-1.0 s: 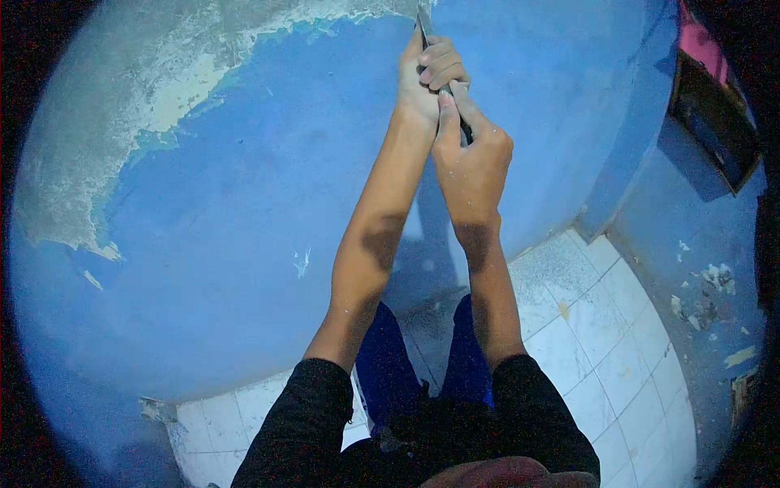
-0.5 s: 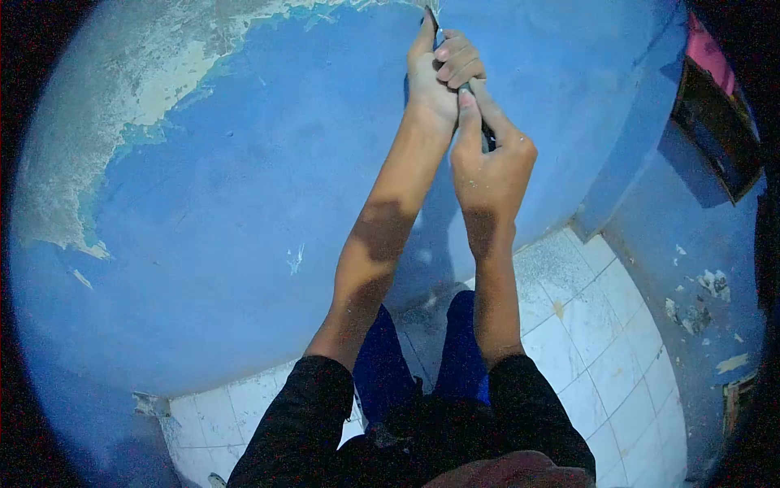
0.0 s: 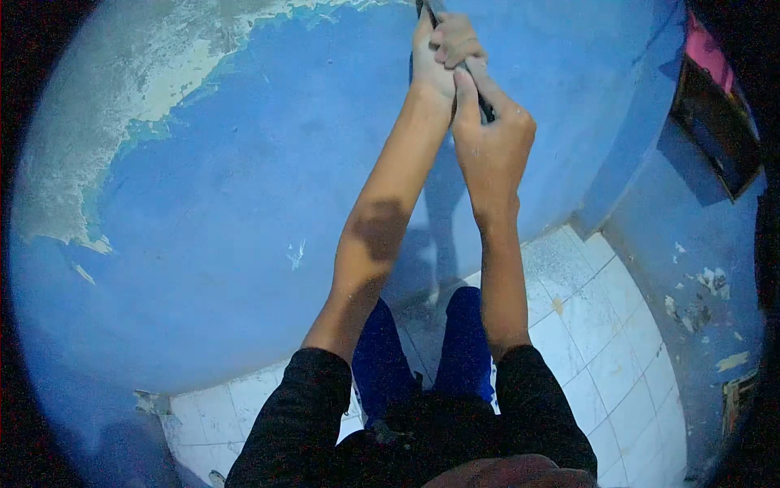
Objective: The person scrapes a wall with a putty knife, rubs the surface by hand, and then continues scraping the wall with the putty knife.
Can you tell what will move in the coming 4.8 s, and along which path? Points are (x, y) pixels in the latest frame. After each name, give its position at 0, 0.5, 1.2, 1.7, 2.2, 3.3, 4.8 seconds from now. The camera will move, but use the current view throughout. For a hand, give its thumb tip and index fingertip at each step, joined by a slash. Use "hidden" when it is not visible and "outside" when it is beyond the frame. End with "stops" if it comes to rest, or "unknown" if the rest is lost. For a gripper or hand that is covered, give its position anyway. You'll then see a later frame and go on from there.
putty knife with black handle: (456, 56) (462, 75) (453, 57) (455, 64) (464, 59) (473, 82) (457, 86)
left hand: (420, 9)/(429, 34) (425, 20)/(433, 38) (424, 7)/(428, 28) (428, 15)/(429, 38) (432, 3)/(433, 25) (431, 29)/(441, 52) (449, 33)/(465, 54)
right hand: (462, 87)/(471, 73) (472, 99)/(476, 88) (459, 86)/(466, 70) (463, 86)/(468, 72) (471, 77)/(476, 65) (480, 104)/(486, 95) (473, 106)/(476, 87)

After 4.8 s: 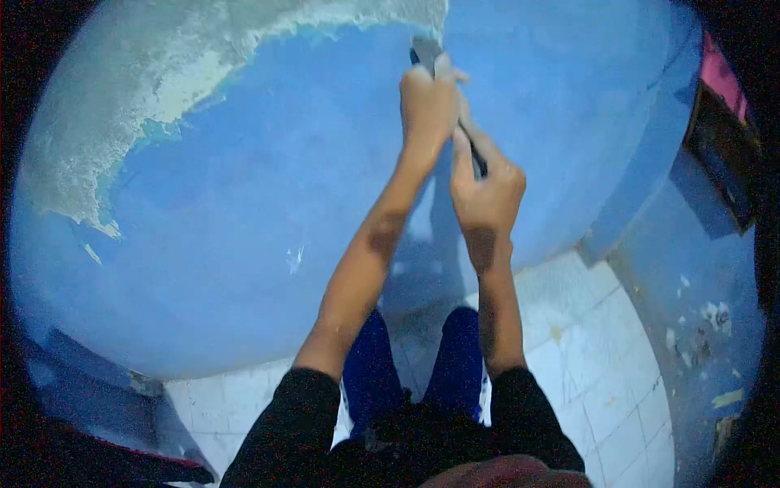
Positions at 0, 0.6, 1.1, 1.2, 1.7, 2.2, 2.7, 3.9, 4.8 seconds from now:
putty knife with black handle: (453, 107) (452, 101) (463, 72) (455, 103) (462, 100) (467, 105) (462, 87) (465, 100) (481, 42)
left hand: (449, 53)/(467, 75) (448, 46)/(465, 71) (453, 35)/(470, 56) (450, 53)/(466, 71) (452, 55)/(471, 77) (454, 55)/(468, 75) (451, 41)/(466, 64) (454, 53)/(464, 75) (468, 2)/(482, 30)
right hand: (465, 129)/(471, 110) (463, 117)/(468, 97) (469, 106)/(473, 90) (467, 120)/(470, 102) (474, 128)/(477, 112) (475, 130)/(479, 112) (473, 115)/(475, 97) (473, 128)/(478, 108) (484, 74)/(488, 60)

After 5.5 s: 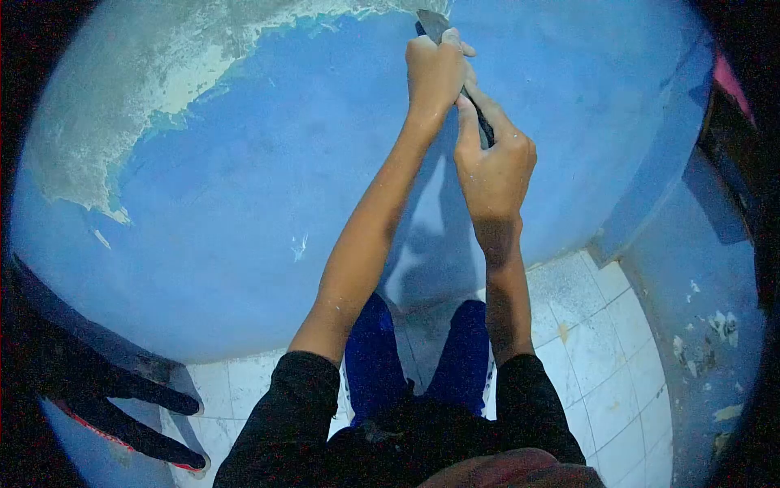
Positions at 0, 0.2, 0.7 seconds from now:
putty knife with black handle: (461, 79) (466, 41) (465, 71)
left hand: (455, 32)/(470, 57) (462, 1)/(475, 27) (460, 26)/(474, 47)
right hand: (469, 104)/(472, 87) (474, 70)/(476, 54) (477, 97)/(480, 80)

